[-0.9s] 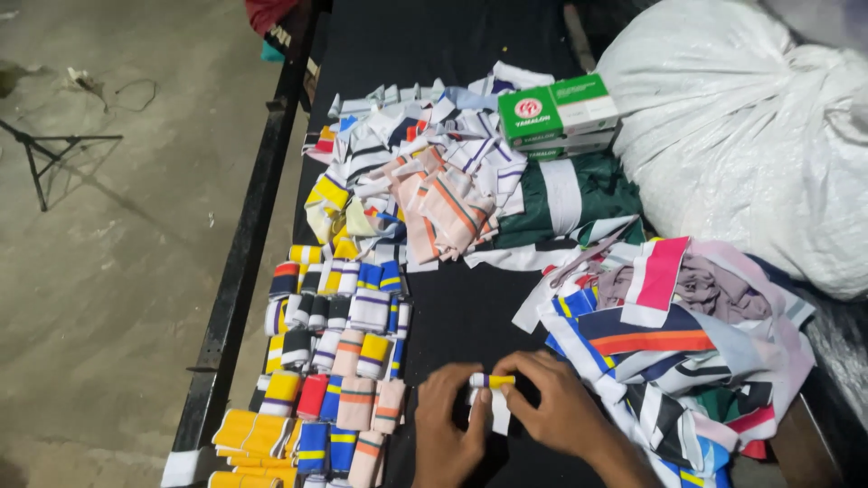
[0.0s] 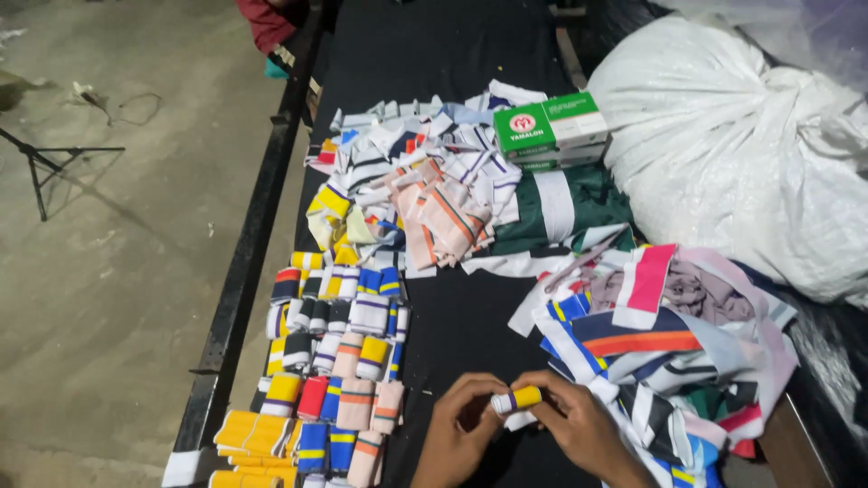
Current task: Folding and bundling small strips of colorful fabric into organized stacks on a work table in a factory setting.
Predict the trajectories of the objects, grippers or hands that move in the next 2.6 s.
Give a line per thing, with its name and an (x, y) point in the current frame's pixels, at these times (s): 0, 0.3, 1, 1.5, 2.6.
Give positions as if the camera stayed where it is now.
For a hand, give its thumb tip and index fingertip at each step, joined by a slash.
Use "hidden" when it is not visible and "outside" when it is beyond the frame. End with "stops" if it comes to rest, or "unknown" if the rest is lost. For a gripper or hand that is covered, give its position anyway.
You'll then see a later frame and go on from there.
yellow and white fabric roll with purple stripe: (517, 400) (521, 419) (514, 401) (487, 343) (338, 310)
left hand: (503, 401)/(509, 393) (504, 415)/(512, 410) (511, 413)/(507, 392) (488, 396)/(478, 362) (473, 387)/(483, 362)
right hand: (525, 401)/(512, 391) (540, 415)/(522, 407) (526, 411)/(517, 373) (499, 342)/(493, 313) (410, 249)/(403, 252)

